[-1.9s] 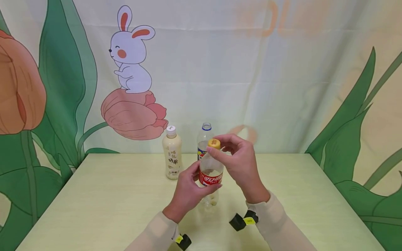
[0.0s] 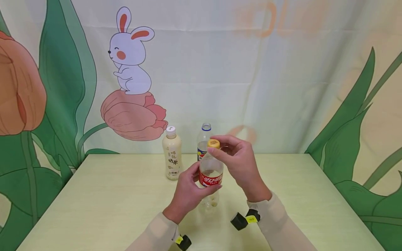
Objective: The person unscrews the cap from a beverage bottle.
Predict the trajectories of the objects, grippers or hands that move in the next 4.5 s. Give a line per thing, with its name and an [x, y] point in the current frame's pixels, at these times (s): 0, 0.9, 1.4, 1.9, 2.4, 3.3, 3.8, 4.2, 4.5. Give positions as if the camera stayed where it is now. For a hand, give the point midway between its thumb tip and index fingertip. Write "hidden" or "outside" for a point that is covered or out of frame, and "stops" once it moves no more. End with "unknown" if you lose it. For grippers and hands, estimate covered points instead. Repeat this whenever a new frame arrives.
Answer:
clear Coca-Cola bottle with red label: [210, 177] [211, 180] [211, 179] [211, 179] [214, 177] [231, 157] [236, 152] stops
yellow bottle cap: [214, 144] [214, 147] [215, 146] [215, 145] [225, 146] [236, 176] [236, 184] [237, 188] [237, 191]
left hand: [210, 167] [210, 170] [211, 170] [211, 170] [214, 166] [226, 152] [232, 148] stops
right hand: [204, 142] [205, 145] [205, 144] [206, 142] [217, 144] [226, 171] [226, 180] [228, 183] [228, 185]

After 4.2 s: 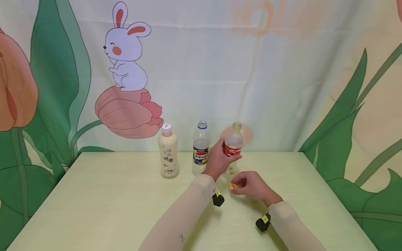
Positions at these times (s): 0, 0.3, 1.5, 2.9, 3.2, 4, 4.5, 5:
left hand: [228, 145] [228, 144] [228, 147] [218, 161] [214, 167] [181, 164] [167, 158] [166, 151]
right hand: [224, 181] [224, 183] [224, 184] [224, 170] [219, 172] [199, 171] [186, 155] [173, 138]

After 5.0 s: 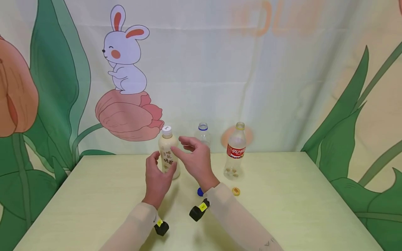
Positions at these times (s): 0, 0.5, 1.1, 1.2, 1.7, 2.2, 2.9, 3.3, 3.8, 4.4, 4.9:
milk tea bottle with white cap: [169, 153] [169, 153] [169, 154] [169, 154] [169, 156] [172, 159] [188, 170] [196, 177] [202, 178] [206, 179] [207, 180]
left hand: [167, 153] [167, 151] [169, 151] [169, 151] [170, 153] [175, 158] [189, 167] [197, 172] [202, 174] [206, 174] [206, 175]
right hand: [174, 140] [169, 132] [167, 128] [166, 128] [164, 129] [166, 133] [181, 141] [189, 147] [195, 149] [198, 150] [199, 151]

